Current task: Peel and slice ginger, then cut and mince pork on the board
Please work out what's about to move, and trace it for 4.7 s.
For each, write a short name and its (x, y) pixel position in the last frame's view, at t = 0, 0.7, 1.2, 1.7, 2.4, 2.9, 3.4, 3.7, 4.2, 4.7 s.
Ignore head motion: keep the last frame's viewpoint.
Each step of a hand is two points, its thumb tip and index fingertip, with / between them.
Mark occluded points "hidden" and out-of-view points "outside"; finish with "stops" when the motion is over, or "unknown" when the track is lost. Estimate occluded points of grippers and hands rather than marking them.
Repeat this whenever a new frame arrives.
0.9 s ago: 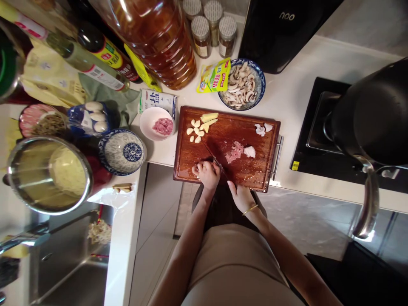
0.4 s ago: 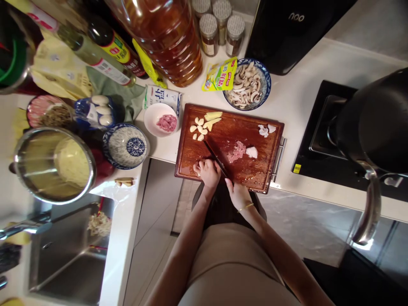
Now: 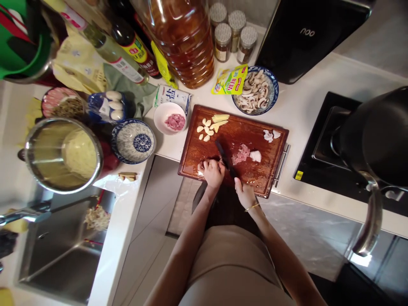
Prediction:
dark cleaver: (226, 159) (223, 159) (230, 154) (223, 161) (223, 159) (234, 154) (237, 152) (224, 158) (221, 159) (224, 162)
right hand: (236, 178)/(234, 187) (232, 181)/(233, 183) (241, 180)/(237, 183) (234, 183)/(232, 181) (232, 182)/(232, 183) (247, 172)/(244, 185) (248, 176)/(244, 187) (235, 184)/(233, 187) (233, 184)/(231, 183) (232, 184)/(231, 183)

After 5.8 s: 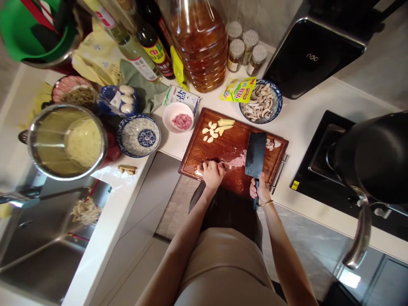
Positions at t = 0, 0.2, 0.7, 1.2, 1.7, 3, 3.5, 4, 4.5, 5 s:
dark cleaver: (256, 156) (233, 158) (234, 160) (224, 165) (228, 166) (217, 160) (243, 160) (250, 157) (254, 158) (267, 158)
left hand: (219, 166)/(218, 167) (219, 166)/(218, 167) (218, 167)/(217, 167) (218, 168)/(217, 167) (218, 166)/(216, 167) (218, 168)/(217, 167) (218, 166)/(217, 166) (221, 166)/(222, 161) (241, 154)/(247, 153) (240, 158)/(243, 156)
right hand: (263, 173)/(254, 184) (245, 182)/(242, 192) (241, 183)/(238, 187) (232, 191)/(231, 190) (238, 191)/(235, 190) (228, 185)/(229, 189) (253, 177)/(247, 189) (259, 172)/(251, 184) (262, 176)/(256, 191) (272, 177)/(263, 190)

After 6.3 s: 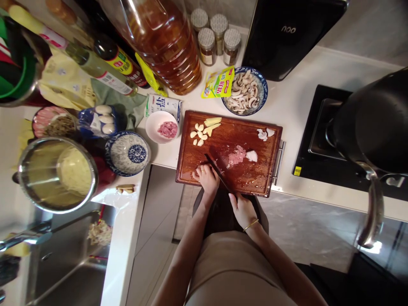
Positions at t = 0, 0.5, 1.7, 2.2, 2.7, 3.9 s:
dark cleaver: (217, 171) (220, 168) (236, 156) (212, 163) hidden (218, 172)
right hand: (231, 195)/(233, 198) (233, 191)/(232, 190) (248, 177)/(244, 190) (225, 181)/(232, 184) unknown

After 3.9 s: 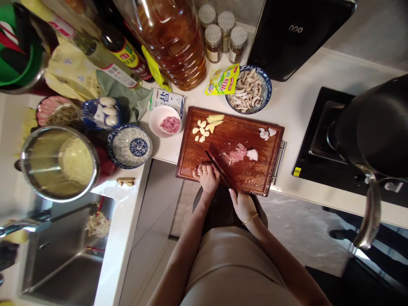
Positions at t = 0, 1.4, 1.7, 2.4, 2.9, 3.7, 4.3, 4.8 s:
dark cleaver: (218, 168) (218, 158) (216, 156) (220, 163) (215, 158) (222, 160) (216, 157) (236, 153)
chunk of raw pork: (205, 172) (206, 169) (206, 168) (206, 170) (206, 169) (206, 168) (206, 168) (211, 165)
right hand: (230, 189)/(233, 191) (230, 182)/(229, 183) (230, 179)/(231, 181) (230, 185)/(230, 184) (228, 183)/(228, 183) (233, 183)/(231, 182) (229, 180)/(228, 183) (247, 170)/(244, 183)

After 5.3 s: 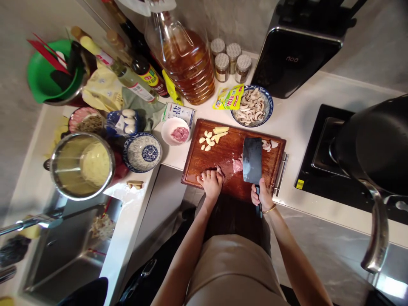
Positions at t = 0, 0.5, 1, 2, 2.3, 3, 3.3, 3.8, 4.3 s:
dark cleaver: (252, 161) (223, 172) (216, 169) (224, 171) (221, 165) (218, 168) (220, 170) (219, 164) hidden
right hand: (260, 179)/(253, 192) (233, 195)/(232, 195) (228, 193)/(230, 195) (233, 193)/(233, 194) (233, 186)/(232, 188) (229, 191)/(229, 190) (229, 191)/(230, 193) (230, 185)/(229, 189) unknown

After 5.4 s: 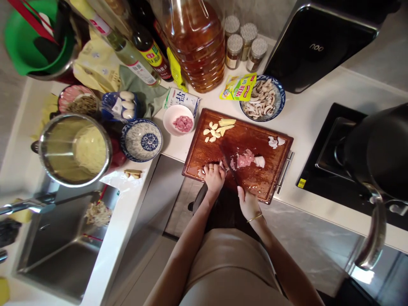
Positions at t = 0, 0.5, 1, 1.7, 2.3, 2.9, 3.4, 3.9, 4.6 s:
dark cleaver: (230, 163) (240, 181) (244, 171) (222, 169) (221, 162) (230, 164) (225, 170) (230, 164) (227, 159)
right hand: (240, 188)/(239, 189) (254, 197)/(256, 197) (255, 194)/(251, 194) (233, 191)/(234, 195) (233, 186)/(232, 188) (241, 187)/(240, 190) (235, 189)/(240, 192) (242, 187)/(242, 188) (241, 178)/(240, 187)

